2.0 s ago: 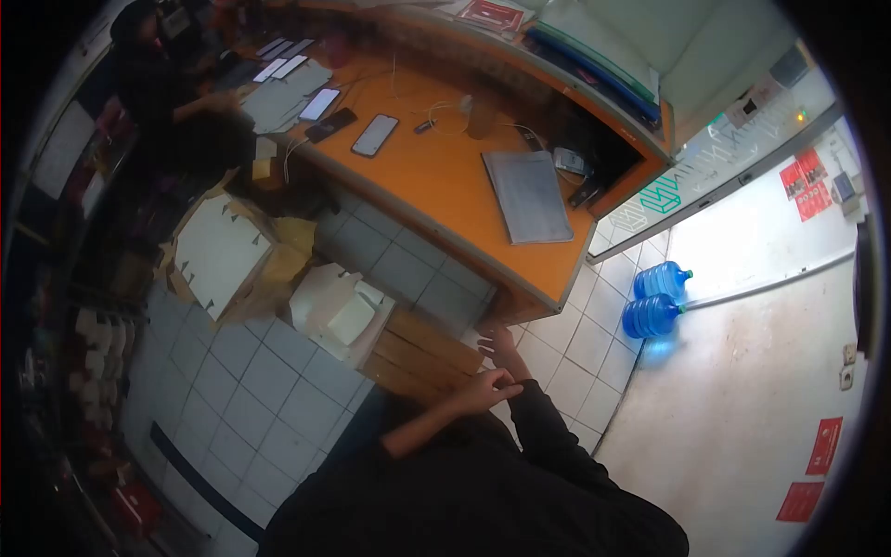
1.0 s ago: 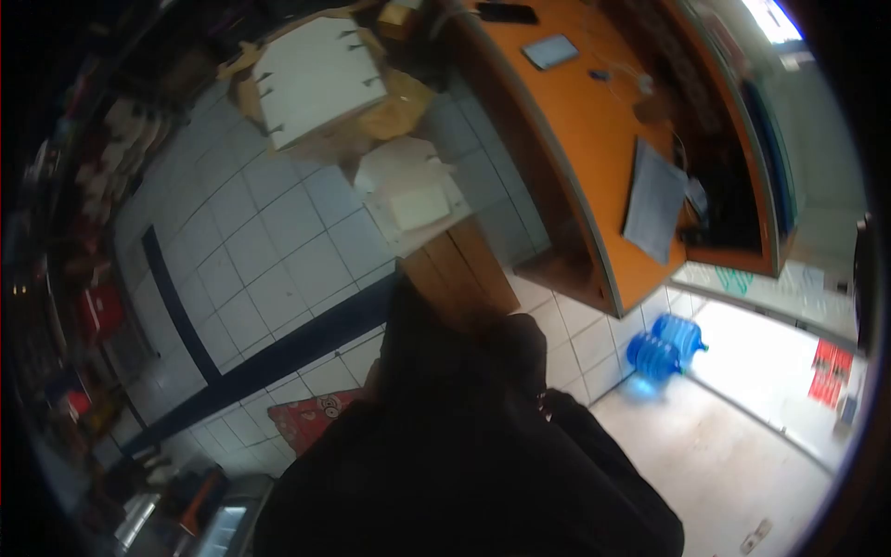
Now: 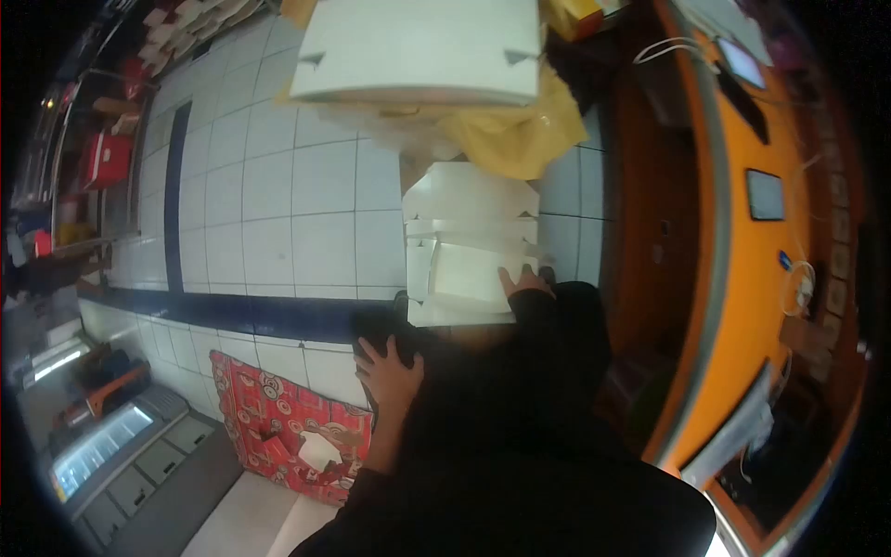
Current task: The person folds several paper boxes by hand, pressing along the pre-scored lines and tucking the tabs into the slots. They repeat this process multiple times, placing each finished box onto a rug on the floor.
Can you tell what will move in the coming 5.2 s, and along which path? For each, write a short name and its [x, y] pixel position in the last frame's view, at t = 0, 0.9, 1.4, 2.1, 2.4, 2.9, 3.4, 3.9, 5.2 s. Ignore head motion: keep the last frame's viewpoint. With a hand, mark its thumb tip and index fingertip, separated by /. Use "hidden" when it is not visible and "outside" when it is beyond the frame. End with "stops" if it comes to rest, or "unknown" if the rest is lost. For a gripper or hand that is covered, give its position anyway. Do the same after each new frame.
white paper box: [468, 267] [308, 461] hidden hidden hidden hidden hidden hidden hidden
white paper box: [471, 212] [471, 212] [470, 230] [466, 229] [463, 235] [461, 239] [468, 233] [465, 232] [479, 230]
left hand: [416, 354]/[387, 335] [320, 458]/[320, 457] [420, 282]/[398, 268] [420, 283]/[411, 275] [411, 288]/[413, 278] [434, 307]/[418, 290] [464, 308]/[450, 281] [510, 261]/[503, 266] [415, 281]/[404, 268]
right hand: [501, 265]/[524, 270] [512, 300]/[524, 285] [520, 287]/[538, 269] [530, 282]/[541, 283] [524, 283]/[541, 271] [522, 287]/[534, 277] [502, 304]/[511, 281] [523, 304]/[526, 281] [536, 286]/[539, 282]

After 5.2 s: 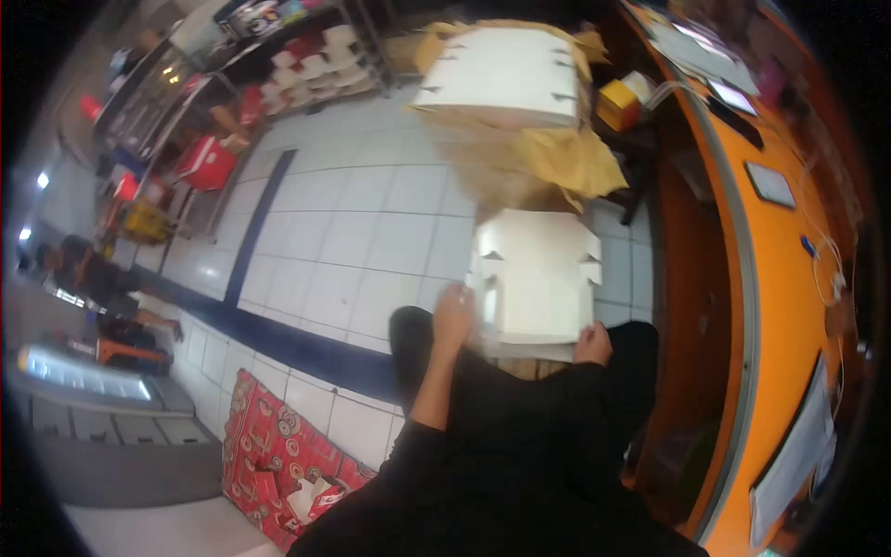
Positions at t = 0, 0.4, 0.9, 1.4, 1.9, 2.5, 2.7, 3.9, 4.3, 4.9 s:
white paper box: [536, 283] [529, 287] [525, 288] [540, 291] [540, 295] [544, 297] [552, 307] [523, 304] [532, 305] [224, 446]
left hand: [475, 285]/[467, 279] [512, 302]/[513, 302] [519, 299]/[508, 297] [535, 315]/[527, 303] [504, 290]/[500, 297] [508, 309]/[506, 312] [520, 322]/[515, 326] [557, 309]/[555, 316] [523, 309]/[499, 303] [252, 459]/[257, 455]
right hand: [585, 321]/[589, 320] [589, 327]/[590, 326] [514, 365]/[521, 349] [538, 341]/[545, 344] [520, 340]/[526, 331] [520, 333]/[524, 322] [521, 329]/[523, 318] [565, 298]/[570, 301] [578, 313]/[585, 315] [578, 317]/[590, 311]

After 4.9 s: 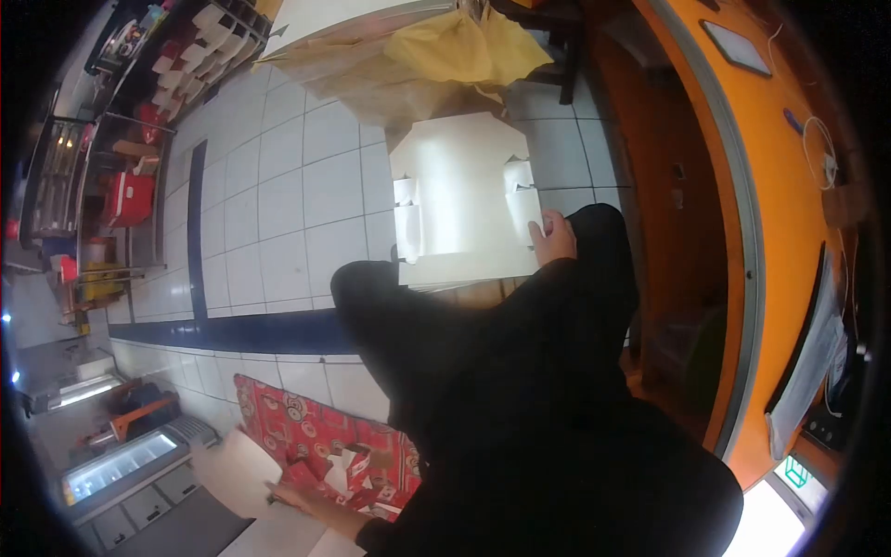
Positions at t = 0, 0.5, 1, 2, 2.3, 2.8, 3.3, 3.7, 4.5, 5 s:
white paper box: [465, 205] [466, 202] [486, 194] [463, 201] stops
left hand: [266, 475]/[270, 466] [399, 238]/[381, 231] [424, 240]/[408, 242] [489, 218]/[481, 222] [484, 225]/[473, 217] [381, 331]/[352, 319] [372, 338]/[362, 322] [386, 320]/[351, 306] [497, 209]/[487, 211] [505, 218]/[508, 220]
right hand: [530, 223]/[543, 212] [525, 227]/[546, 206] [562, 196]/[571, 190] [510, 252]/[500, 228] [601, 274]/[641, 255] [613, 282]/[636, 275] [620, 283]/[631, 269] [599, 272]/[622, 255] [523, 259]/[543, 243] [516, 249]/[519, 241]

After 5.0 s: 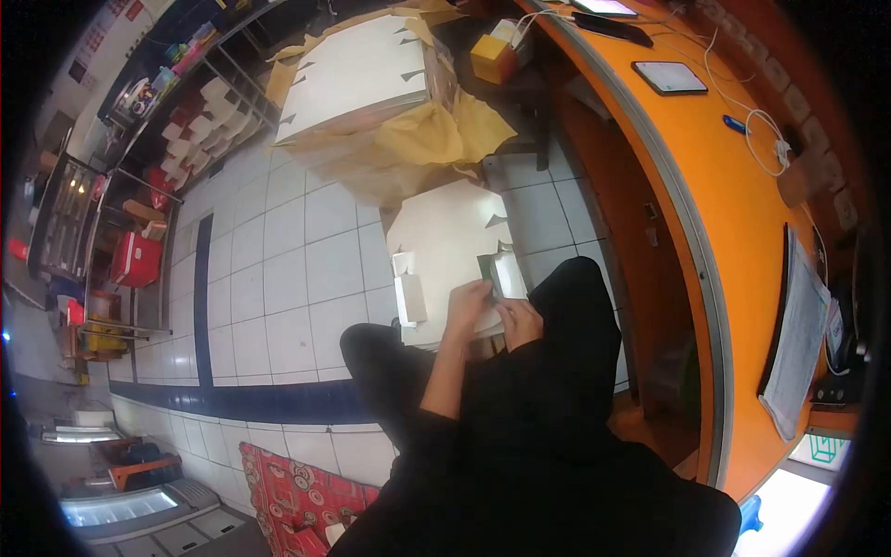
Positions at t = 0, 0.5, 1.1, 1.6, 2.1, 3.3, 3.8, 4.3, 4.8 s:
white paper box: [452, 265] [451, 267] [467, 250] [455, 277] [443, 270] [473, 275] [487, 282] [463, 281] [450, 286]
left hand: [489, 277]/[493, 280] [489, 285]/[490, 283] [410, 279]/[426, 282] [429, 294]/[436, 297] [439, 293]/[422, 288] [435, 300]/[431, 306] [445, 310]/[440, 311] [424, 300]/[415, 296] [488, 284]/[488, 294]
right hand: [500, 303]/[502, 296] [494, 283]/[500, 282] [521, 279]/[524, 280] [520, 286]/[522, 281] [451, 348]/[457, 337] [457, 323]/[459, 311] [455, 317]/[454, 301] [505, 231]/[515, 224] [493, 266]/[500, 266]

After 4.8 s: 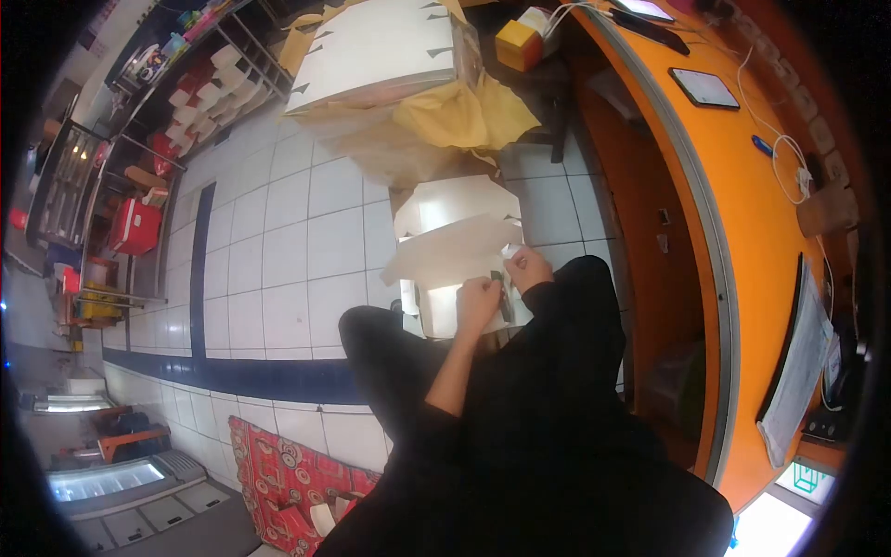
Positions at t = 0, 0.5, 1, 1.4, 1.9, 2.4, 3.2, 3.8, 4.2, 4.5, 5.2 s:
white paper box: [457, 274] [453, 285] [317, 297] [251, 510] hidden hidden hidden hidden hidden hidden hidden
white paper box: [452, 206] [452, 206] [452, 206] [452, 206] [452, 206] [457, 271] [451, 268] [449, 264] [447, 262] [443, 262] [451, 270]
left hand: [498, 277]/[497, 287] [488, 276]/[491, 284] [313, 340]/[309, 345] [276, 515]/[265, 521] [349, 324]/[333, 317] [428, 296]/[404, 290] [421, 299]/[403, 297] [449, 318]/[430, 292] [487, 272]/[482, 275] [479, 267]/[483, 270] [497, 295]/[493, 269]
right hand: [504, 258]/[511, 259] [494, 280]/[506, 282] [521, 272]/[530, 273] [522, 274]/[537, 268] [520, 275]/[535, 269] [522, 253]/[531, 257] [531, 253]/[532, 255] [488, 304]/[497, 275] [513, 291]/[512, 267] [516, 303]/[519, 292] [508, 283]/[515, 279]

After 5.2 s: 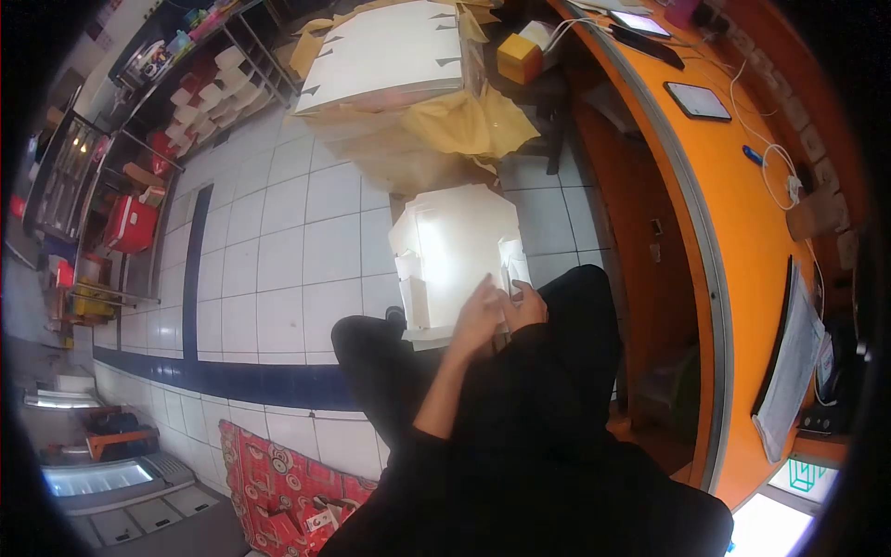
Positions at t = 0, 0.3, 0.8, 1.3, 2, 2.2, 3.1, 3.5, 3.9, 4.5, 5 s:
white paper box: [458, 267] [458, 264] [453, 274] [446, 266] [466, 262] [464, 263] [465, 265] [473, 266] [483, 276] [470, 276] [458, 274]
left hand: [495, 299]/[491, 274] [398, 292]/[390, 289] [442, 292]/[439, 288] [444, 288]/[438, 282] [469, 294]/[461, 287] [445, 285]/[454, 284] [405, 271]/[415, 277] [429, 282]/[428, 290] [445, 298]/[440, 301] [434, 284]/[424, 284] [510, 272]/[502, 273]
right hand: [506, 287]/[513, 283] [519, 286]/[523, 280] [520, 285]/[520, 277] [500, 292]/[512, 269] [473, 321]/[482, 320] [467, 320]/[475, 315] [453, 320]/[461, 321] [453, 314]/[458, 307] [445, 306]/[446, 288] [518, 238]/[527, 239] [508, 247]/[513, 249]

